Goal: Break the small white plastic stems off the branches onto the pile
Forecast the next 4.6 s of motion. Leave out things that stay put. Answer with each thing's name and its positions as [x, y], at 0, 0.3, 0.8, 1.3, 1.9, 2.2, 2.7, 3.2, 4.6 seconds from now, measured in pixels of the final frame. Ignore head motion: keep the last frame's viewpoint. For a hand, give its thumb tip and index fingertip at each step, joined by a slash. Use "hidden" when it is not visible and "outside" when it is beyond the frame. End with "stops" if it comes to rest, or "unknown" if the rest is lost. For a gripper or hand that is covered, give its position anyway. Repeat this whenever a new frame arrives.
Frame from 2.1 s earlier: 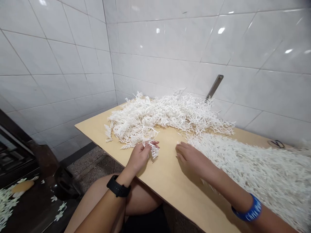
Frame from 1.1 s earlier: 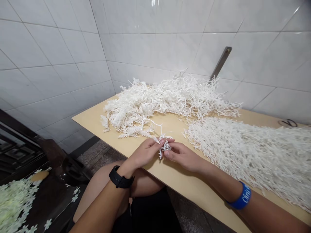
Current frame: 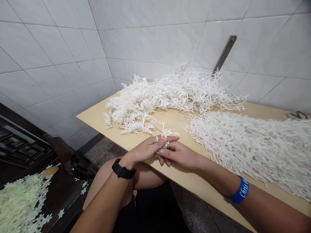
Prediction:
white plastic branch: [160, 132] [161, 128] [150, 125] [150, 127] [152, 129] [155, 125] [159, 125] [156, 125] [156, 141]
small white plastic stem: hidden [165, 144] [175, 137] [181, 133] hidden hidden hidden hidden hidden
left hand: [170, 138]/[179, 139] [161, 126]/[167, 138] [157, 124]/[164, 131] [154, 123]/[163, 130] [154, 126]/[166, 128] [164, 131]/[170, 139] [165, 138]/[169, 139] [164, 129]/[165, 136] [170, 169]/[170, 155]
right hand: [158, 150]/[161, 163] [158, 151]/[170, 165] [175, 139]/[169, 145] [185, 131]/[178, 130] [175, 135]/[171, 127] [180, 130]/[177, 131] [167, 134]/[167, 143] [166, 143]/[171, 153] [163, 144]/[166, 145]

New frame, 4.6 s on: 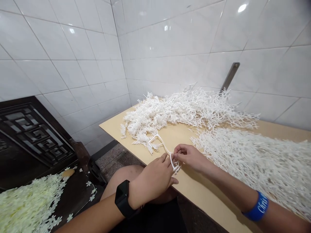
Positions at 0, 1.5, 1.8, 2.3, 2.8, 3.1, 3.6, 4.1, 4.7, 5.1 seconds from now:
white plastic branch: [165, 151] [171, 143] [178, 137] [173, 124] [168, 126] [178, 128] [174, 135] [175, 133] [174, 136] [174, 132]
left hand: [178, 180]/[178, 166] [165, 127]/[166, 133] [171, 128]/[169, 130] [171, 123]/[167, 127] [162, 116]/[159, 122] [172, 126]/[171, 130] [172, 137]/[171, 141] [171, 134]/[169, 139] [171, 137]/[171, 140] [173, 134]/[169, 140]
right hand: [172, 155]/[174, 155] [167, 122]/[163, 115] [175, 126]/[174, 129] [177, 125]/[183, 132] [195, 141]/[189, 146] [207, 138]/[192, 123] [176, 136]/[179, 140] [217, 140]/[201, 137] [177, 141]/[179, 144] [206, 138]/[192, 130]

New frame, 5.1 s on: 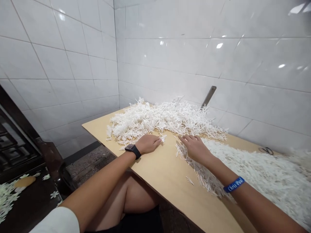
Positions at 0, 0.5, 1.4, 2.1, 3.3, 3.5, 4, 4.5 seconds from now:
right hand: [190, 146]/[178, 138] [156, 137]/[160, 145] [185, 151]/[178, 143] [161, 139]/[162, 144] [183, 148]/[187, 156] [188, 148]/[183, 145] [161, 140]/[164, 144] [189, 150]/[176, 138]

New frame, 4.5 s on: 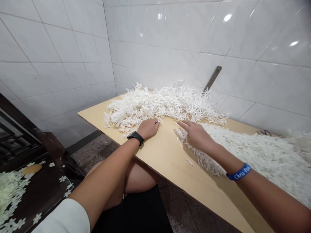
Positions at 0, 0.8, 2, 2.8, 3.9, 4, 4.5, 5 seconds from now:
white plastic branch: hidden [145, 117] [168, 126] [163, 125] [169, 124] stops
small white plastic sprig: hidden hidden [163, 134] [160, 141] [182, 147] [180, 147] [178, 139] [173, 133]
left hand: [160, 123]/[158, 126] [145, 108]/[146, 109] [167, 129]/[167, 130] [158, 121]/[159, 123] [181, 144]/[180, 147] [180, 142]/[179, 145] [173, 134]/[173, 135] [176, 131]/[174, 134]
right hand: [190, 135]/[177, 123] [170, 135]/[167, 135] [160, 135]/[158, 135] [158, 142]/[159, 150] [180, 145]/[180, 155] [180, 146]/[180, 156] [180, 143]/[187, 154] [182, 141]/[190, 150]

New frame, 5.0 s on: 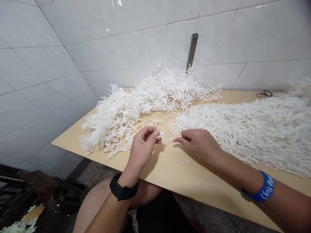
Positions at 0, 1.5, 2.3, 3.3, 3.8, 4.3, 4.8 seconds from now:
white plastic branch: [150, 124] [150, 124] [150, 124] [150, 124] [150, 124] [150, 124] [146, 132]
small white plastic sprig: [159, 135] [173, 144] [169, 145] [176, 153] [165, 147] hidden hidden
left hand: [161, 132]/[160, 135] [175, 139]/[185, 133] [155, 119]/[157, 118] [170, 152]/[177, 150] [159, 145]/[161, 150] [151, 141]/[154, 131] [138, 135]/[141, 137]
right hand: [174, 138]/[186, 146] [173, 140]/[180, 157] [169, 146]/[172, 155] [179, 158]/[165, 135] [171, 147]/[171, 154] [182, 143]/[169, 139] [173, 146]/[167, 137]

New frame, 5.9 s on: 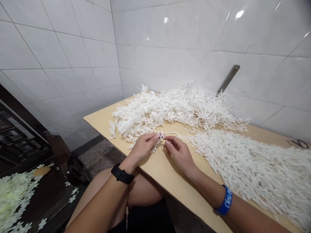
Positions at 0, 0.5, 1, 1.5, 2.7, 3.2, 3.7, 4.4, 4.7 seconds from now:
white plastic branch: [161, 138] [167, 138] [167, 138] [163, 135] [148, 131] hidden hidden hidden hidden
small white plastic sprig: hidden hidden hidden hidden hidden hidden [134, 147] [144, 120] [150, 120]
left hand: [161, 137]/[164, 141] [162, 145]/[165, 141] [161, 138]/[160, 140] [153, 125]/[151, 128] [148, 133]/[147, 137] unknown
right hand: [165, 142]/[163, 141] [170, 138]/[170, 145] [174, 137]/[174, 144] [170, 141]/[174, 151] [150, 135]/[147, 138] [164, 132]/[167, 139] [163, 147]/[154, 135] [186, 194]/[174, 182] [190, 188]/[178, 175]

